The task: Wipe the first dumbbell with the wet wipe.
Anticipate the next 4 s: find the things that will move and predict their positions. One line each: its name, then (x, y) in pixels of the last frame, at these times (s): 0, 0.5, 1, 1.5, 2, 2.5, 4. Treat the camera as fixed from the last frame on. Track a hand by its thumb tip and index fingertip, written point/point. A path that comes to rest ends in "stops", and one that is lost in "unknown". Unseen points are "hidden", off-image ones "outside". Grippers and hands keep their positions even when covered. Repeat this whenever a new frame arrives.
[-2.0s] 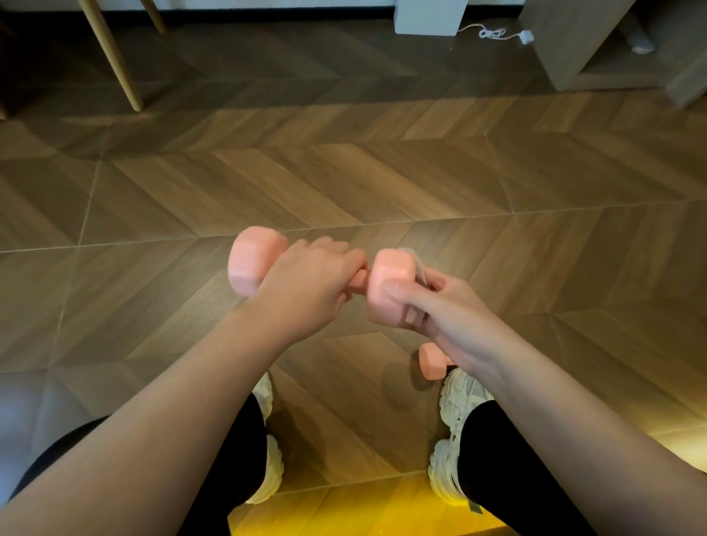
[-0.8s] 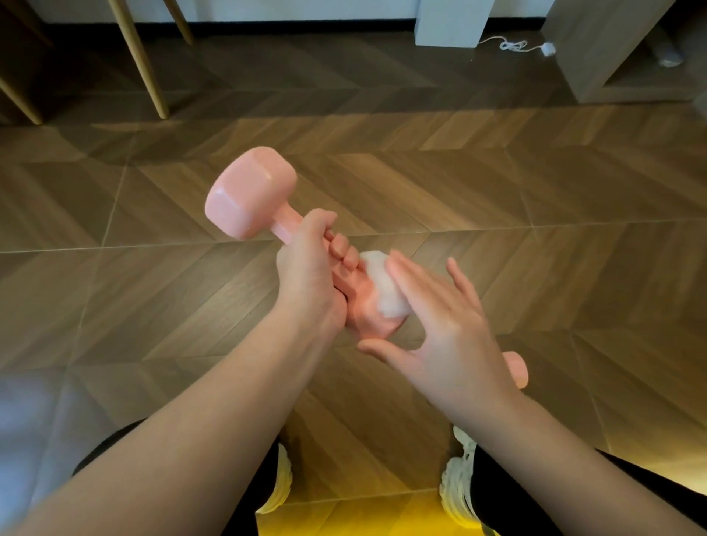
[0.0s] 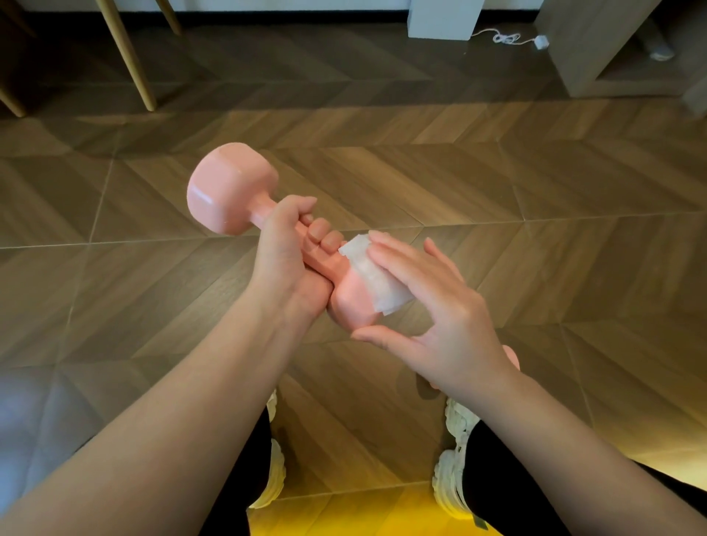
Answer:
pink dumbbell: (297, 242) (318, 234) (326, 235) (328, 237) (343, 251) (333, 248) (330, 239)
white wet wipe: (377, 273) (389, 279) (390, 288) (394, 288) (393, 296) (395, 305) (410, 293)
left hand: (319, 201)/(300, 224) (347, 206)/(332, 224) (355, 206)/(336, 228) (367, 213)/(341, 232) (383, 233)/(362, 251) (372, 230)/(351, 246) (365, 203)/(347, 227)
right hand: (352, 327)/(374, 244) (336, 333)/(377, 242) (347, 334)/(378, 254) (340, 341)/(368, 267) (344, 355)/(359, 310) (344, 341)/(372, 294) (363, 338)/(375, 318)

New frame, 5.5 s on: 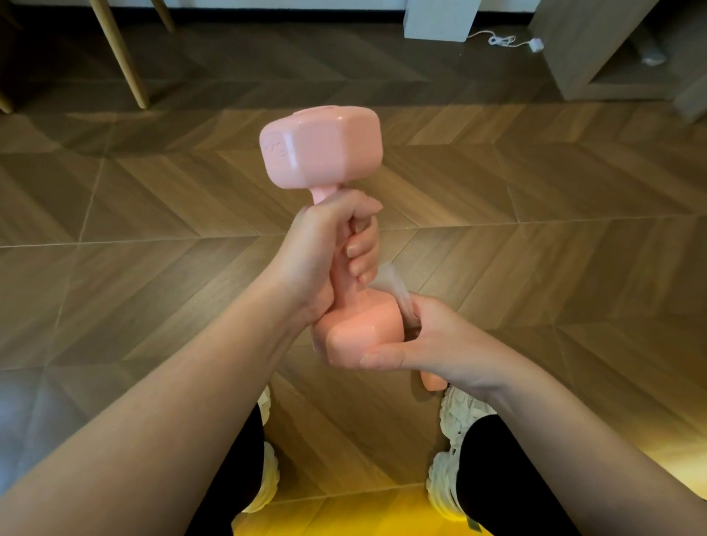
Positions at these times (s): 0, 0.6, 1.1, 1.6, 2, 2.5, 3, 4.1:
pink dumbbell: (339, 243) (328, 234) (355, 231) (341, 244) (340, 235) (346, 238) (358, 240) (330, 224)
white wet wipe: (397, 291) (411, 287) (404, 286) (387, 294) (392, 292) (398, 291) (402, 294) (401, 283)
left hand: (378, 213)/(347, 231) (359, 203)/(332, 220) (385, 201)/(376, 200) (376, 197)/(355, 219) (375, 194)/(352, 216) (383, 198)/(354, 222) (401, 202)/(369, 228) (363, 179)/(338, 205)
right hand: (352, 372)/(351, 318) (369, 350)/(370, 308) (341, 333)/(355, 299) (352, 360)/(344, 318) (348, 356)/(356, 317) (354, 369)/(355, 319) (350, 367)/(357, 323) (358, 333)/(374, 281)

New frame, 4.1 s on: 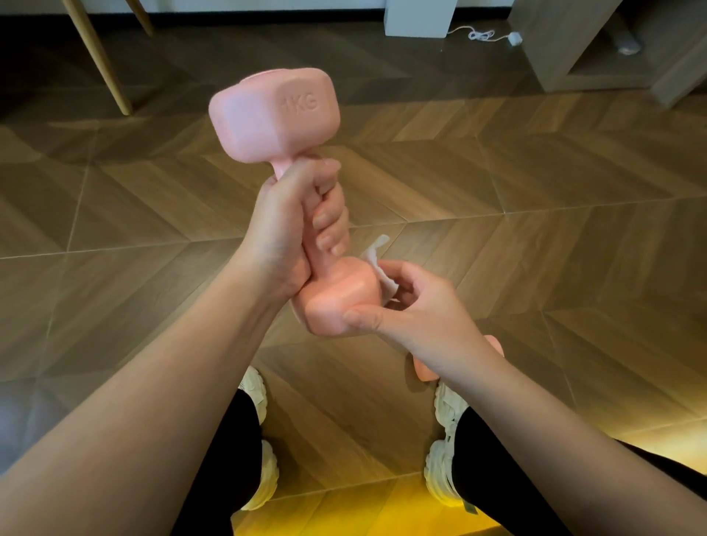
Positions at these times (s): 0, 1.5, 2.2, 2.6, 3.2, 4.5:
pink dumbbell: (308, 216) (293, 217) (293, 226) (290, 217) (292, 210) (284, 218)
white wet wipe: (381, 271) (383, 221) (383, 225) (383, 216) (378, 207) (349, 230)
left hand: (338, 171)/(315, 197) (291, 162)/(271, 189) (292, 178)/(278, 202) (289, 170)/(274, 194) (296, 162)/(277, 189) (288, 165)/(275, 191)
right hand: (341, 320)/(357, 270) (336, 313)/(376, 222) (348, 306)/(377, 221) (337, 312)/(375, 213) (338, 328)/(365, 220) (337, 307)/(360, 218)

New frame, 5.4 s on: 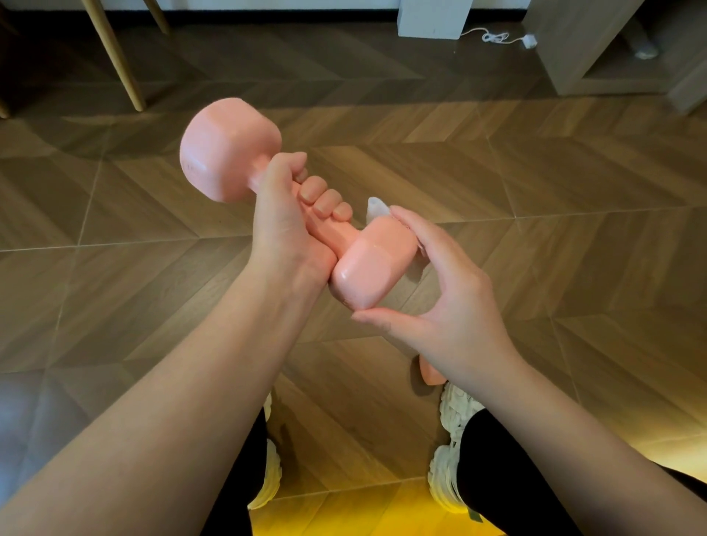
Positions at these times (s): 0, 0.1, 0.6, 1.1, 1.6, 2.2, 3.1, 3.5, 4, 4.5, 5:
pink dumbbell: (306, 210) (307, 212) (306, 212) (313, 207) (305, 217) (305, 219) (310, 216) (327, 219) (334, 215) (330, 224) (337, 232)
white wet wipe: (379, 210) (376, 225) (382, 224) (379, 244) (366, 247) (387, 237) (371, 272) (373, 281) (367, 264) (372, 283) (373, 281)
left hand: (313, 160)/(300, 184) (314, 162)/(298, 185) (315, 157)/(299, 184) (320, 154)/(315, 179) (312, 166)/(304, 187) (312, 173)/(294, 192) (338, 173)/(320, 184) (362, 182)/(339, 197) (372, 179)/(344, 196) (372, 169)/(357, 187) (372, 195)/(358, 200)
right hand: (353, 315)/(387, 212) (354, 309)/(380, 219) (354, 307)/(385, 219) (362, 296)/(384, 215) (368, 294)/(362, 228) (352, 309)/(378, 212) (357, 317)/(364, 253) (351, 328)/(366, 273) (355, 326)/(357, 267) (355, 326)/(360, 279) (359, 324)/(366, 284)

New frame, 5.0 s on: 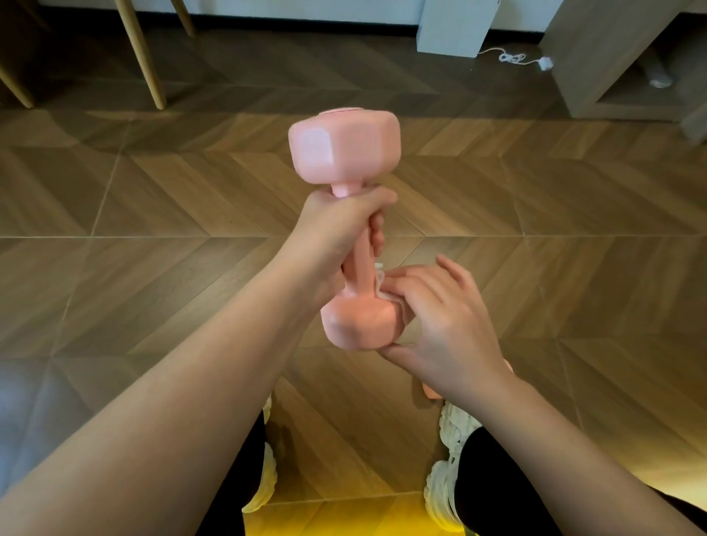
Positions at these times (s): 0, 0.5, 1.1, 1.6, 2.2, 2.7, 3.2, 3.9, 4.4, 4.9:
pink dumbbell: (356, 241) (369, 238) (359, 238) (358, 231) (356, 242) (363, 240) (359, 238) (365, 235) (366, 256) (354, 244)
left hand: (393, 206)/(380, 211) (406, 194)/(392, 203) (398, 188)/(381, 208) (401, 190)/(387, 203) (396, 206)/(380, 213) (404, 202)/(388, 217) (395, 205)/(381, 213) (407, 212)/(389, 216) (410, 219)/(388, 228) (394, 206)/(374, 216)
right hand: (371, 332)/(381, 294) (364, 329)/(394, 291) (367, 324)/(393, 286) (366, 321)/(385, 289) (365, 334)/(387, 296) (356, 330)/(389, 294) (361, 326)/(387, 287) (367, 321)/(390, 285) (363, 353)/(374, 307) (353, 334)/(377, 295)

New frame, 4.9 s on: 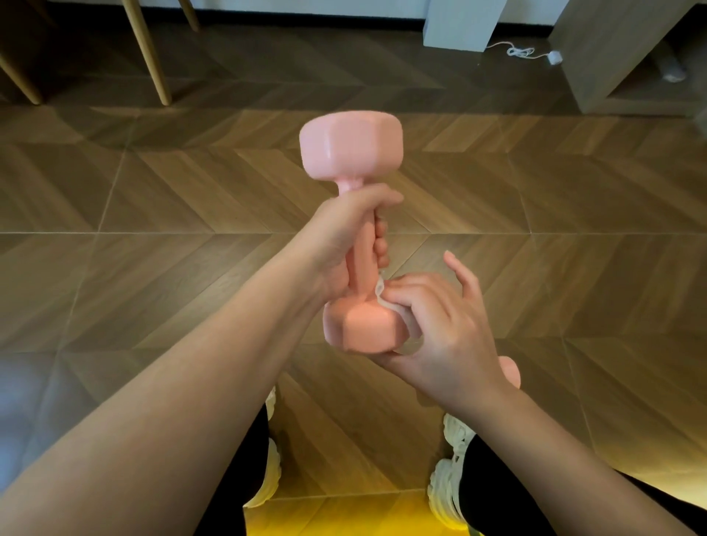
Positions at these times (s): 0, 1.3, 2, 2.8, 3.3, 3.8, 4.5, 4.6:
pink dumbbell: (359, 241) (380, 234) (393, 269) (503, 206) (496, 228) (506, 235) (480, 227) (481, 226)
white wet wipe: (389, 301) (411, 286) (408, 304) (474, 236) (487, 239) (528, 232) (512, 258) (513, 256)
left hand: (400, 203)/(380, 212) (401, 187)/(402, 214) (423, 217)/(421, 250) (467, 249)/(468, 258) (463, 263)/(437, 241) (470, 264)/(433, 229) (442, 254)/(411, 229) (447, 253)/(411, 228)
right hand: (358, 332)/(382, 293) (370, 351)/(389, 292) (389, 305)/(376, 293) (484, 229)/(475, 213) (502, 204)/(461, 222) (544, 196)/(517, 187) (522, 249)/(511, 226) (521, 245)/(514, 222)

